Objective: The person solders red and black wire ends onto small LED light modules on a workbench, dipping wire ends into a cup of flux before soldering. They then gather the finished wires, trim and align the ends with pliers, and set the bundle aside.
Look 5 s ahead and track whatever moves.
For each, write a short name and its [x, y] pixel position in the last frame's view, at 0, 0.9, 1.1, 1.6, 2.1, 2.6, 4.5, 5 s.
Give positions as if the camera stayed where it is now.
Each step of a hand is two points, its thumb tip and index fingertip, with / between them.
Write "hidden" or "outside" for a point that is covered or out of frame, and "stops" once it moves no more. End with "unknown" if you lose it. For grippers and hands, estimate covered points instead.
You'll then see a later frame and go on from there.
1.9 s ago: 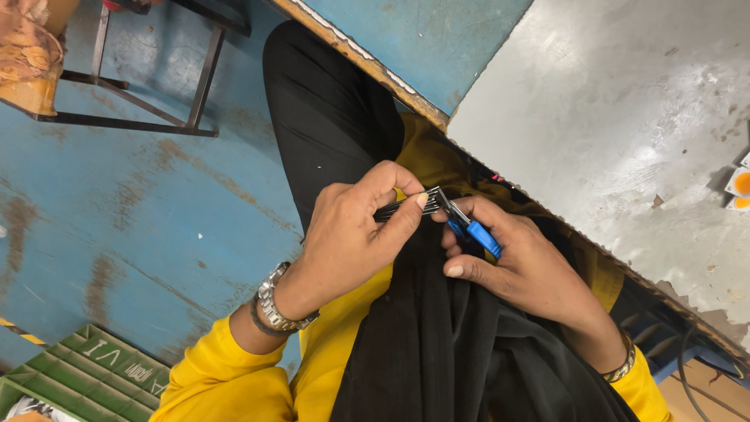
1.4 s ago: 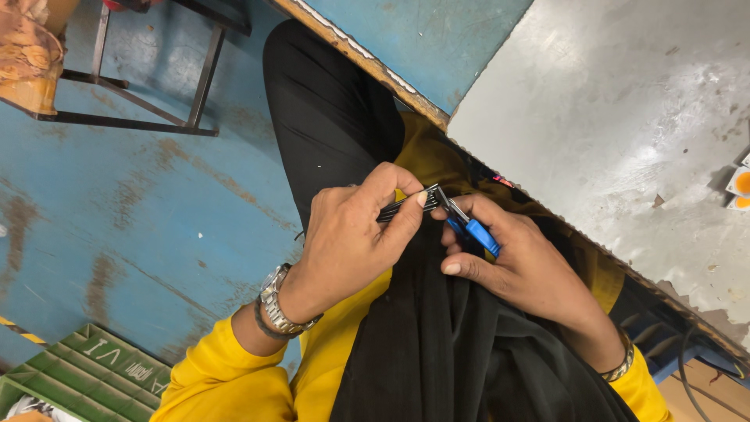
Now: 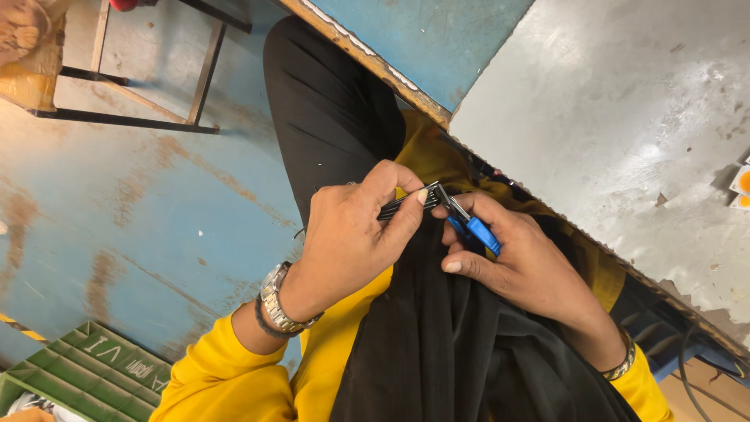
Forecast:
small bunch of black wires: [384, 211] [386, 207] [385, 209] [385, 211] [385, 209] [386, 211] [346, 183] [396, 192]
left hand: [422, 194]/[411, 193] [421, 192]/[412, 188] [421, 193]/[417, 190] [425, 192]/[427, 180] [420, 189]/[425, 177] [420, 191]/[425, 175] [355, 174]/[372, 182] [408, 195]/[416, 210]
right hand: [437, 265]/[439, 215] [439, 266]/[436, 213] [440, 263]/[435, 212] [437, 260]/[436, 209] [436, 256]/[433, 209] [438, 250]/[434, 210] outside unknown

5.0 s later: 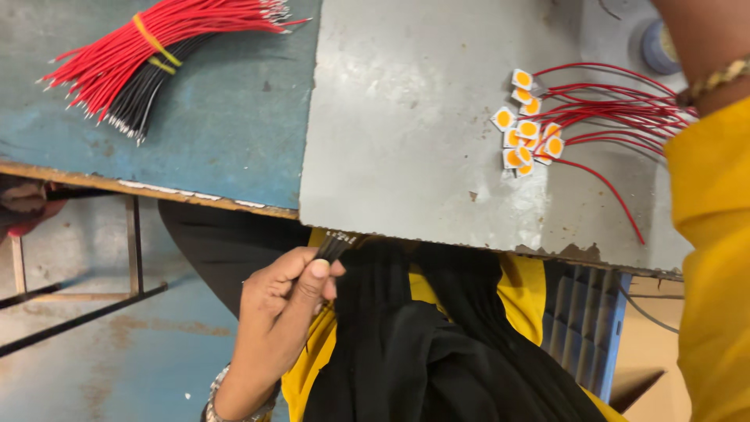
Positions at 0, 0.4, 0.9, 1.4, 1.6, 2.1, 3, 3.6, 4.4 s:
small bunch of black wires: [314, 267] [134, 252] [435, 185] [454, 190] [455, 185] [447, 193] [462, 82] [485, 120] [489, 155]
blue cup of flux: [661, 47] [661, 47] [661, 47] [661, 47] [661, 47] [661, 47] [661, 47] [728, 56] [579, 161]
left hand: [323, 265]/[339, 272] [286, 291]/[291, 275] [486, 192]/[486, 179] [496, 185]/[496, 173] [496, 188]/[493, 177] [500, 197]/[496, 183] [505, 92]/[497, 91] [522, 128]/[508, 133] [524, 167]/[489, 174]

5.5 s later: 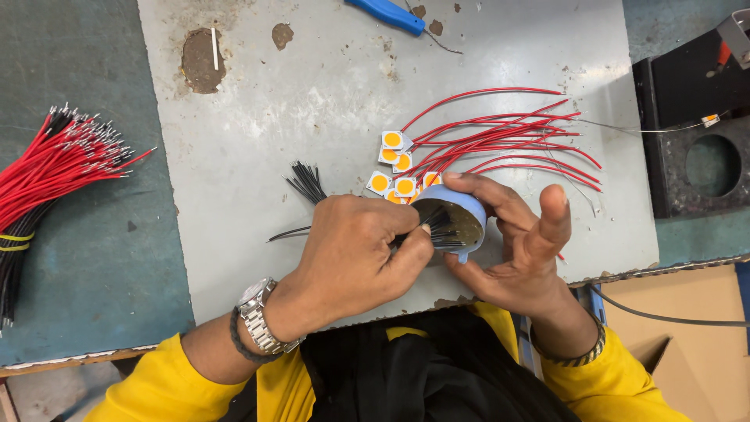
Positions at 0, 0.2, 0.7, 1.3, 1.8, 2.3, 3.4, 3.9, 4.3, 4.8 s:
blue cup of flux: [449, 219] [455, 206] [460, 206] [454, 208] [448, 223] [460, 204] [458, 208] [454, 211] [451, 216] [445, 221]
left hand: [422, 231]/[398, 247] [419, 231]/[395, 246] [417, 230]/[400, 236] [419, 231]/[387, 251] [421, 232]/[392, 249] [414, 229]/[397, 238] [404, 225]/[389, 222] [403, 229]/[388, 227] [406, 229]/[388, 228] [415, 234]/[393, 232]
right hand: [444, 247]/[556, 185] [447, 240]/[565, 169] [451, 237]/[579, 170] [445, 242]/[571, 177] [441, 252]/[566, 199] [451, 237]/[585, 176] [447, 236]/[581, 180] [445, 240]/[582, 186] [442, 244]/[579, 193] [436, 248]/[571, 200]

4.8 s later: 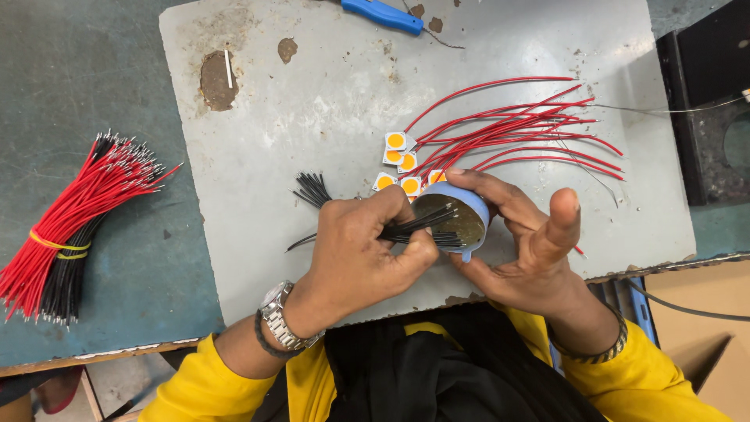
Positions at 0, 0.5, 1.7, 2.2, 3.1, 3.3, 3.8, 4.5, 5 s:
small bunch of black wires: [382, 230] [377, 229] [372, 226] [374, 222] [367, 221] stops
blue cup of flux: [451, 218] [456, 207] [462, 200] [465, 200] [455, 213] [453, 214] [449, 220] [453, 212] [458, 209]
left hand: [422, 232]/[400, 231] [417, 230]/[396, 231] [419, 222]/[407, 220] [410, 212]/[407, 215] [407, 219]/[384, 229] [412, 220]/[382, 228] [413, 220]/[382, 227] [410, 225]/[384, 229] [409, 221]/[389, 226]
right hand: [448, 245]/[569, 192] [453, 239]/[578, 174] [458, 231]/[586, 166] [457, 229]/[594, 168] [451, 240]/[569, 188] [449, 241]/[566, 193] [446, 245]/[555, 204] [449, 239]/[562, 191] [452, 235]/[574, 185]

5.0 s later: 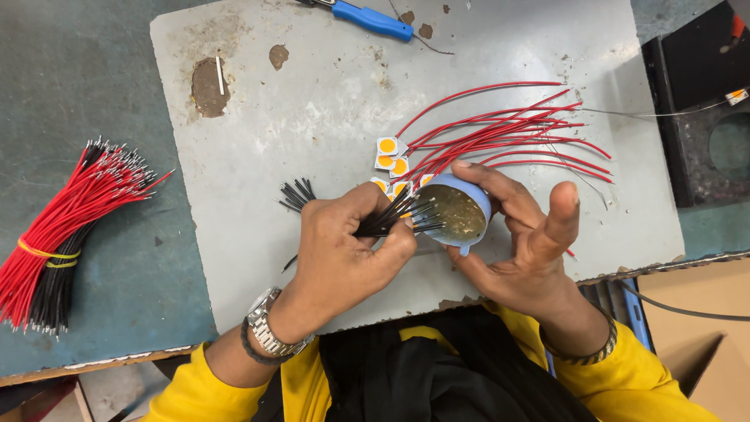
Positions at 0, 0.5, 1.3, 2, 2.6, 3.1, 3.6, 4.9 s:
small bunch of black wires: [361, 225] [353, 222] [339, 227] [340, 229] [345, 224] [340, 221] [348, 220] [357, 228]
blue cup of flux: [452, 211] [465, 202] [471, 199] [472, 198] [455, 221] [458, 213] [463, 209] [444, 226]
left hand: [404, 223]/[383, 229] [394, 219]/[383, 213] [389, 238]/[402, 207] [392, 245]/[401, 218] [383, 217]/[375, 225] [385, 211]/[378, 217] [392, 217]/[381, 222] [397, 231]/[375, 231]
right hand: [446, 237]/[567, 187] [458, 233]/[602, 166] [461, 230]/[615, 158] [463, 230]/[619, 157] [450, 247]/[573, 197] [453, 237]/[582, 186] [454, 238]/[593, 176] [444, 250]/[562, 203]

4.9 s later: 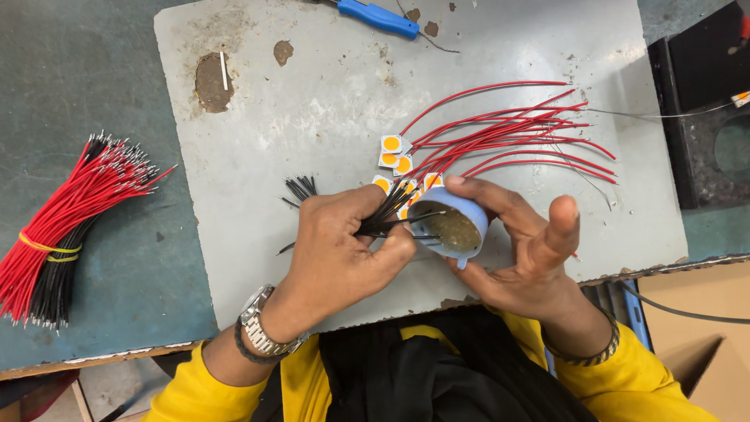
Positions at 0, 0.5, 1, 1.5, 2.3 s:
small bunch of black wires: [360, 224] [353, 224] [363, 222] [365, 222] [306, 186]
blue cup of flux: [448, 223] [461, 208] [464, 212] [463, 213] [540, 145]
left hand: [400, 228]/[378, 227] [399, 225]/[383, 223] [415, 219]/[405, 202] [418, 220]/[407, 203] [350, 174]/[341, 176]
right hand: [448, 247]/[569, 198] [453, 234]/[593, 180] [456, 238]/[606, 184] [453, 242]/[600, 188] [520, 189]/[679, 50]

